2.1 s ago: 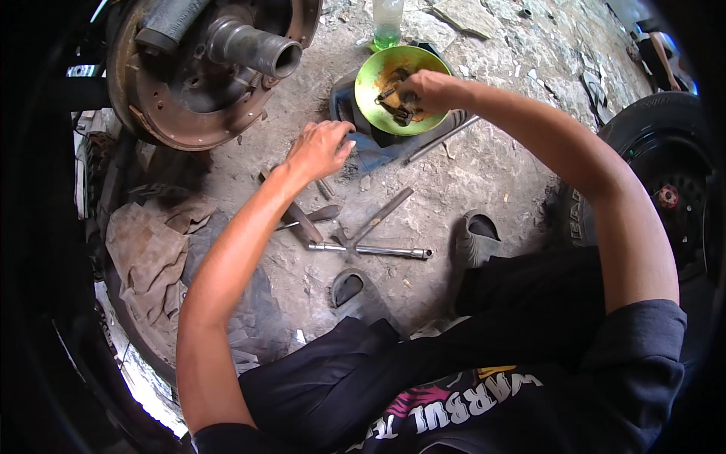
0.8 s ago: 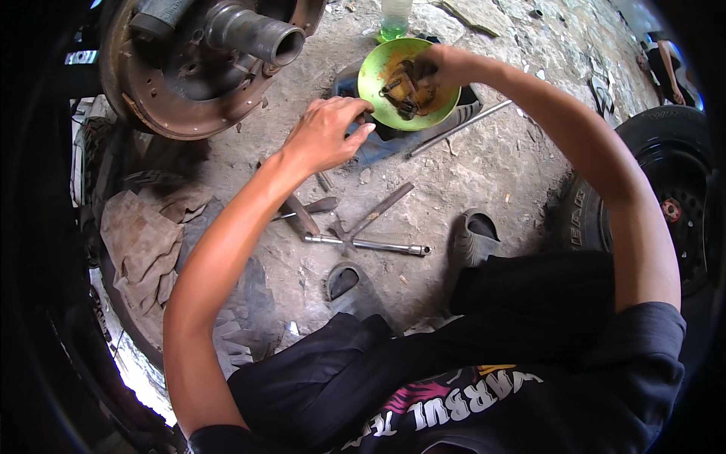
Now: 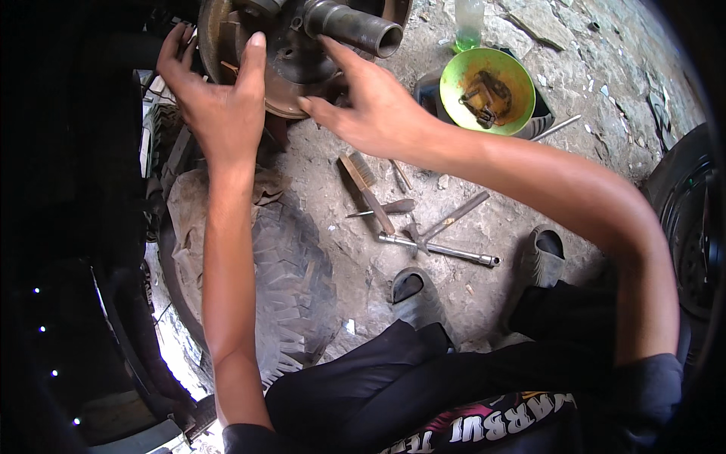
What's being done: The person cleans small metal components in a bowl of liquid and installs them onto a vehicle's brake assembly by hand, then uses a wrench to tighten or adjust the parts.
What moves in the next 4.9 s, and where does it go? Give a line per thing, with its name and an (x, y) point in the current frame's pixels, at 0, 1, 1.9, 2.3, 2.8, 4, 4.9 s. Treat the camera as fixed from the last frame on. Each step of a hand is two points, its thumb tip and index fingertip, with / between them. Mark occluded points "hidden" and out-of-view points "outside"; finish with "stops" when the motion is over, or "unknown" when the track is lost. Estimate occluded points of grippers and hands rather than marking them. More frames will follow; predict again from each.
small dark bolt: hidden hidden hidden hidden (284, 54) (283, 16) hidden
left hand: (263, 43)/(190, 30) (257, 27)/(191, 14) (258, 19)/(189, 12) (264, 18)/(191, 14) (266, 16)/(192, 12) (255, 23)/(193, 10) (231, 41)/(202, 31)
right hand: (311, 104)/(327, 45) (288, 105)/(292, 37) (283, 96)/(274, 32) (288, 92)/(277, 32) (294, 72)/(298, 53) (279, 23)/(292, 22) (279, 23)/(292, 37)

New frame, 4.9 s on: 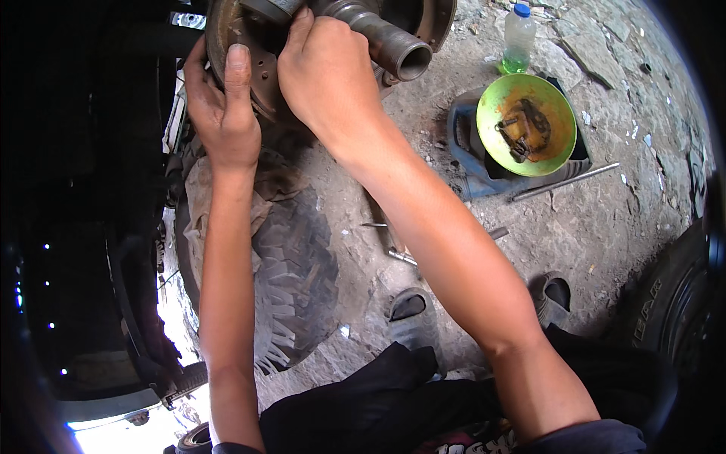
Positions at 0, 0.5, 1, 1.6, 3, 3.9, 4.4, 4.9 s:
left hand: (241, 48)/(219, 30) (241, 51)/(228, 33) (256, 76)/(229, 54) (254, 76)/(232, 54) (254, 75)/(236, 52) (250, 74)/(244, 56) stops
right hand: (299, 27)/(315, 42) (300, 36)/(325, 33) (306, 26)/(332, 9) (308, 22)/outside (303, 19)/(322, 25) (306, 25)/(324, 33) (304, 46)/(324, 39) (299, 45)/(324, 31)

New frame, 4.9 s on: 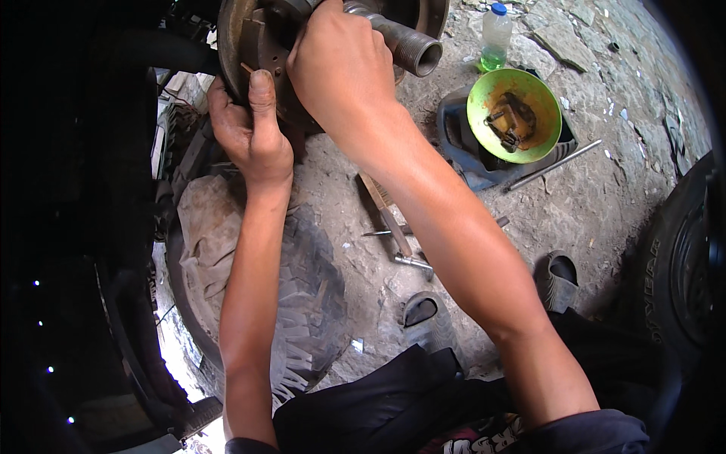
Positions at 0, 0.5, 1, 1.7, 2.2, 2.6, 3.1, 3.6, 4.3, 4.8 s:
chrome socket wrench: (425, 266) (425, 266) (425, 266) (425, 266) (425, 266) (425, 266) (425, 266) (425, 266) (425, 266) (454, 278)
left hand: (261, 72)/(251, 59) (259, 72)/(251, 59) (259, 74)/(251, 58) (258, 74)/(250, 60) (258, 71)/(252, 60) (262, 72)/(253, 59) (262, 72)/(252, 60) (258, 73)/(253, 59) (354, 162)/(352, 159) (419, 248)/(416, 228)
right hand: (304, 47)/(330, 34) (306, 40)/(327, 39) (312, 37)/(330, 31) (307, 38)/(325, 41) (315, 37)/(334, 28) (310, 36)/(327, 29) (313, 19)/(317, 40) (310, 27)/(323, 42) (421, 227)/(436, 222) (481, 282)/(478, 276)

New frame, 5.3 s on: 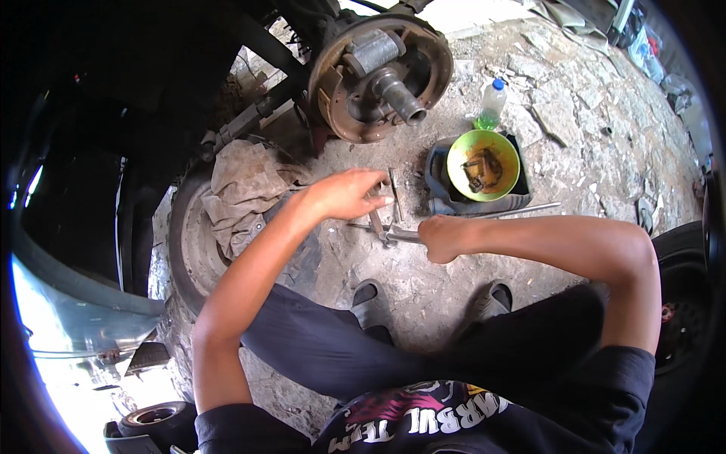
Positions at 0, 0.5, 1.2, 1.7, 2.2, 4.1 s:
chrome socket wrench: (406, 235) (439, 147) (415, 136) (408, 135) (401, 130) (404, 143)
metal-handled hammer: (404, 239) (420, 237) stops
left hand: (389, 199)/(388, 180) (383, 140)/(403, 140) (386, 82)/(400, 85) stops
right hand: (441, 249)/(439, 244) (528, 175)/(517, 160) (447, 168)/(453, 175) (454, 183)/(457, 171) (454, 182)/(454, 154) (444, 177)/(448, 177)

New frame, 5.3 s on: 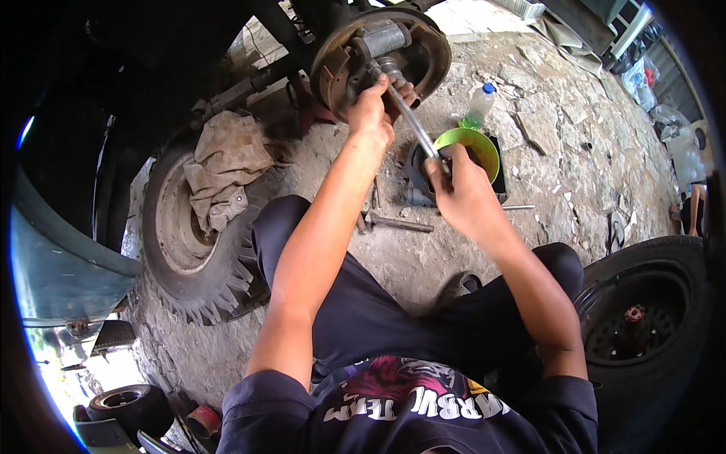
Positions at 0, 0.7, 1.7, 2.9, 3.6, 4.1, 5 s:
chrome socket wrench: (408, 115) (441, 125) (450, 99) (454, 99) (459, 107) (450, 95) (454, 102)
left hand: (381, 72)/(392, 78) (403, 85)/(414, 91) (409, 68)/(429, 72) (418, 70)/(426, 76) (429, 73)/(436, 80) stops
right hand: (425, 155)/(435, 171) (472, 161)/(483, 179) (476, 162)/(476, 126) (464, 131)/(470, 149) (474, 128)/(476, 156) (481, 127)/(490, 139) (467, 132)/(470, 151)

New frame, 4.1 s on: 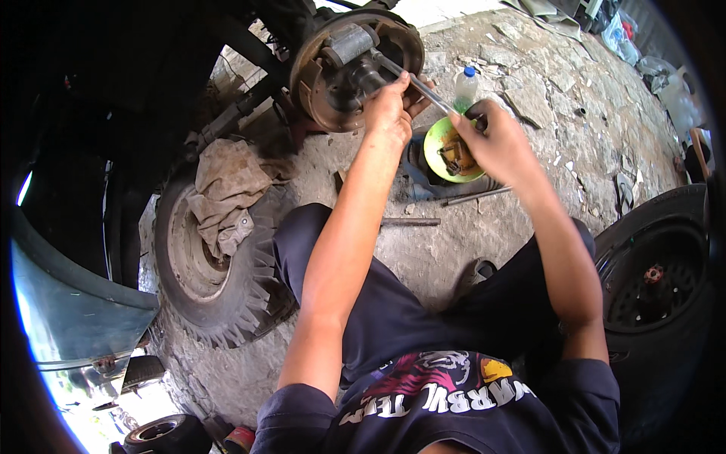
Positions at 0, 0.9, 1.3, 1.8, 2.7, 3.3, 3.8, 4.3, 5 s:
chrome socket wrench: (422, 89) (427, 95) (424, 91) (501, 145) (401, 237) (404, 246) stops
left hand: (403, 71)/(408, 75) (406, 71)/(408, 74) (409, 71)/(415, 75) (465, 213)/(459, 183) (328, 129)/(298, 114) (334, 105)/(297, 89) (330, 106)/(300, 92) (336, 103)/(297, 87) (364, 179)/(343, 165)
right hand: (463, 114)/(475, 124) (450, 121)/(457, 140) (458, 119)/(472, 139) (532, 159)/(536, 143) (424, 228)/(430, 225) (394, 76)/(407, 71) (397, 76)/(415, 71) (397, 85)/(414, 67) (426, 159)/(438, 146)

